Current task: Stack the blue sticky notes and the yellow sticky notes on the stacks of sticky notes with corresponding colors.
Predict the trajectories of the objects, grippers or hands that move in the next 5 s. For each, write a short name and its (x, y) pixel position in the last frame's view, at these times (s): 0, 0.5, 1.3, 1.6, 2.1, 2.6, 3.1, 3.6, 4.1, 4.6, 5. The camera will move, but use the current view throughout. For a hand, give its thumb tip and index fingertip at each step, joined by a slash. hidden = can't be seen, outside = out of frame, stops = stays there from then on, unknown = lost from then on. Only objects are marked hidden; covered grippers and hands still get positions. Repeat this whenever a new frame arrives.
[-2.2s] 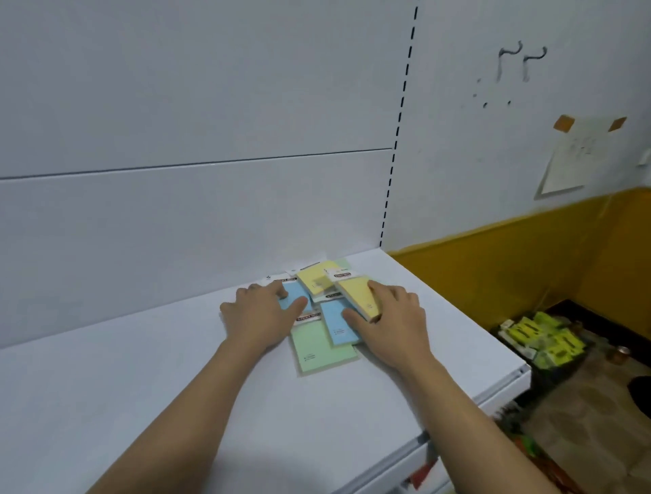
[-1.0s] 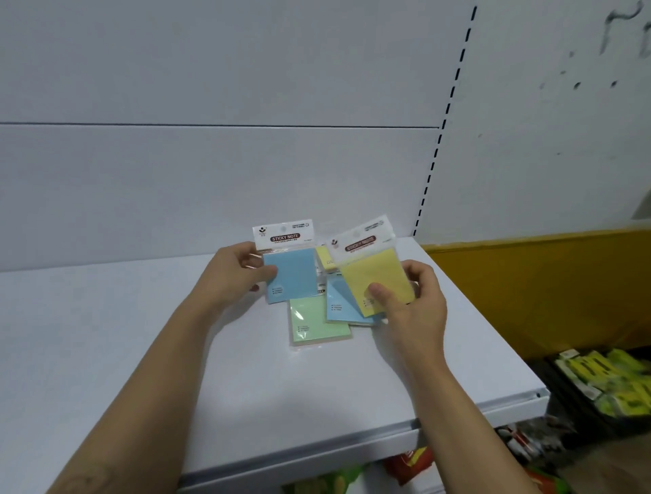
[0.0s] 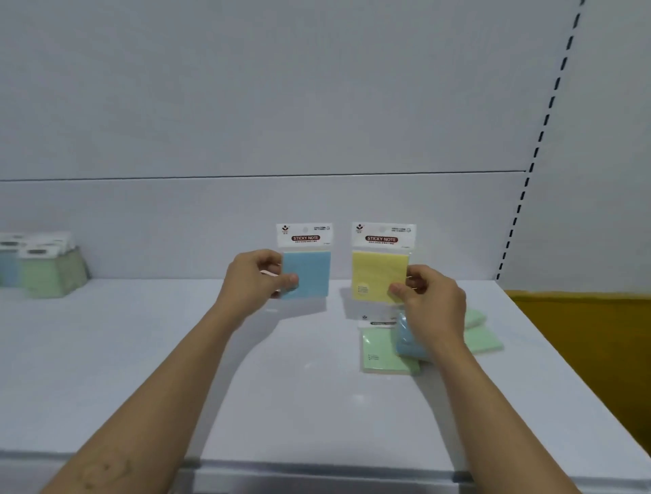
blue sticky note pack: (305, 265) (126, 254) outside outside outside outside outside outside outside (4, 269) outside
yellow sticky note pack: (380, 266) (216, 240) outside outside outside outside outside outside stops
left hand: (295, 281)/(290, 269) (115, 276)/(102, 265) outside outside outside outside outside outside outside outside outside
right hand: (393, 287)/(397, 275) (234, 257)/(239, 247) outside outside outside outside outside outside outside (2, 279)/(13, 266) outside

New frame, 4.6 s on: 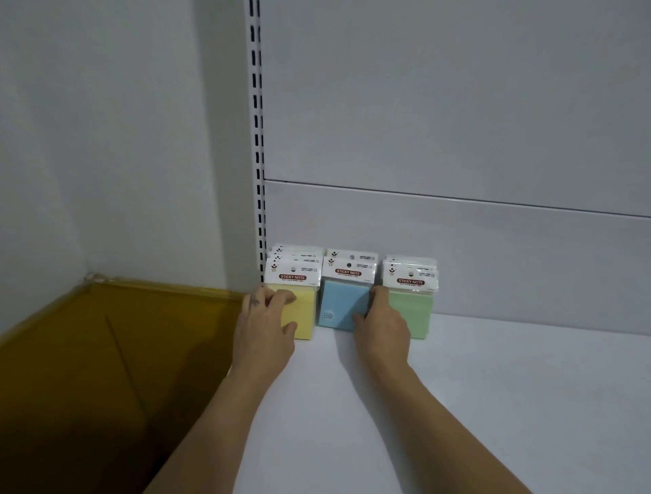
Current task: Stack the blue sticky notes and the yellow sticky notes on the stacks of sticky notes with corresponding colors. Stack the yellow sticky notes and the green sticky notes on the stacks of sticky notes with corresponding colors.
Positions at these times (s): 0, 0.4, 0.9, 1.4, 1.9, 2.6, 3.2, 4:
left hand: (295, 319)/(292, 294) (294, 324)/(296, 299) (297, 322)/(302, 295) (353, 325)/(348, 290) (623, 365)/(584, 293) outside outside outside
right hand: (368, 312)/(373, 296) (338, 341)/(339, 347) (326, 340)/(333, 313) (390, 326)/(404, 288) (650, 362)/outside outside outside outside

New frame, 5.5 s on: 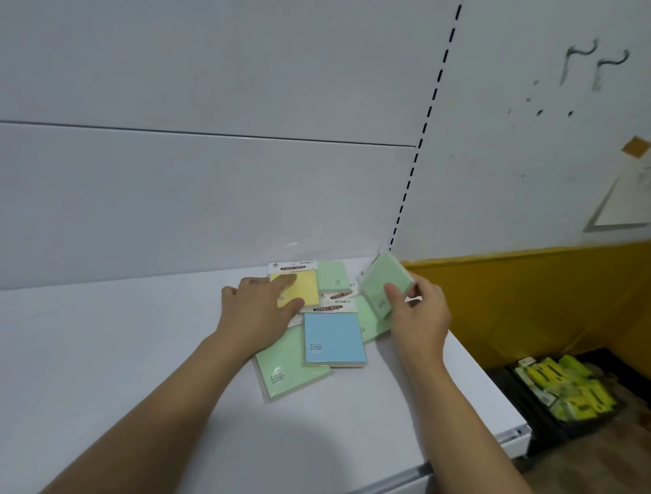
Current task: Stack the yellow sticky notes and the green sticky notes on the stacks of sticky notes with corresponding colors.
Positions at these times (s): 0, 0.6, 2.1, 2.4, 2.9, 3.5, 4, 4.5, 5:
yellow sticky note pack: (296, 285) (289, 280) outside hidden hidden hidden outside outside outside
green sticky note pack: (384, 282) (371, 269) (41, 185) outside hidden outside outside outside outside
left hand: (300, 295)/(292, 271) (280, 293)/(277, 278) outside unknown
right hand: (392, 284)/(401, 275) (387, 292)/(393, 280) (62, 225)/(57, 200) outside unknown

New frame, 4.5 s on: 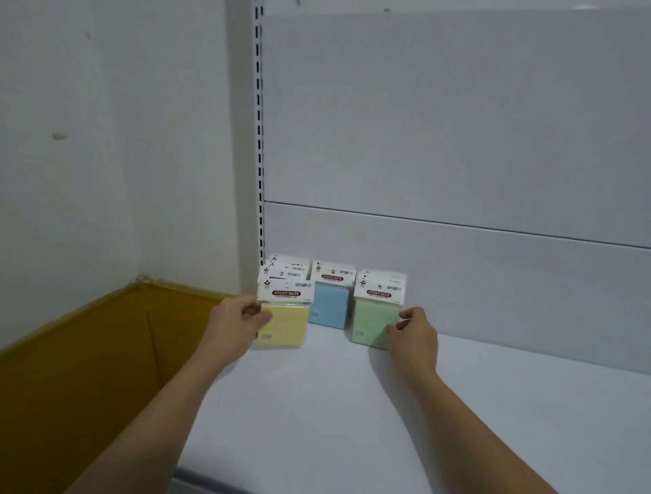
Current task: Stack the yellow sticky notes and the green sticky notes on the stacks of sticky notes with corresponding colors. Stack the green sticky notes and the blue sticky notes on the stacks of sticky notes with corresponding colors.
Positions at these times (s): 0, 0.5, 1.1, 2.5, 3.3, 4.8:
yellow sticky note pack: (284, 316) (271, 306) (273, 305) (285, 310) stops
left hand: (267, 314)/(269, 315) (262, 302)/(257, 297) (264, 298)/(258, 293) (545, 359)/(542, 310) outside outside
right hand: (394, 327)/(402, 317) (304, 341)/(316, 329) (283, 373)/(306, 337) (595, 367)/(647, 327) outside outside

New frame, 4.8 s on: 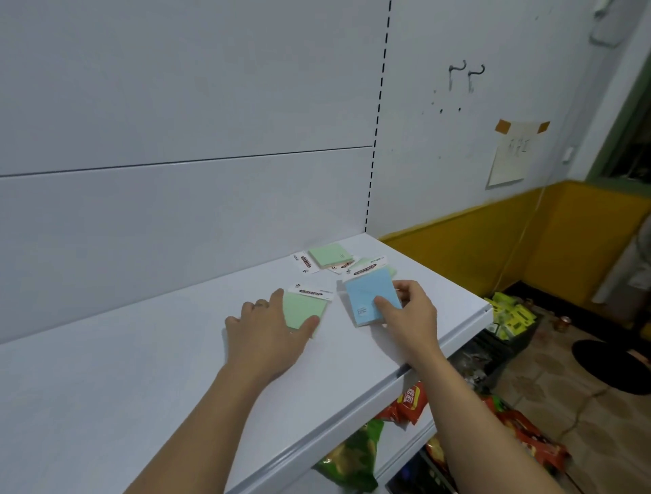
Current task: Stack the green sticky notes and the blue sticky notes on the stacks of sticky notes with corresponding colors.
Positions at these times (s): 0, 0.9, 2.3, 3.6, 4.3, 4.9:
green sticky note pack: (304, 309) (225, 305) hidden hidden outside outside
blue sticky note pack: (370, 292) (337, 288) outside outside outside outside
left hand: (311, 313)/(280, 289) (213, 297)/(203, 299) unknown
right hand: (378, 296)/(389, 287) (351, 298)/(353, 294) outside outside outside outside

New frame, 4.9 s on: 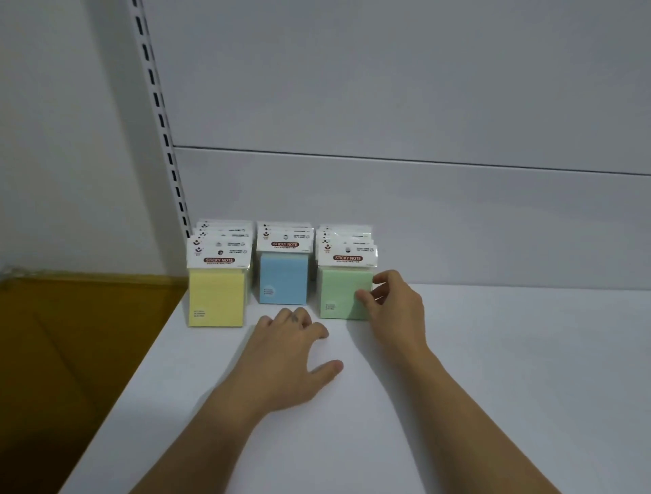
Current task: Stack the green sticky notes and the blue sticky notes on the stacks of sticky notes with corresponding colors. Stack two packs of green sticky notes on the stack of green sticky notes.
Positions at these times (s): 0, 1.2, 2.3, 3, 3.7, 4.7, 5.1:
left hand: (342, 356)/(329, 324) (455, 307)/(432, 271) outside outside outside outside outside
right hand: (362, 289)/(372, 282) (485, 276)/(498, 242) outside outside outside outside outside

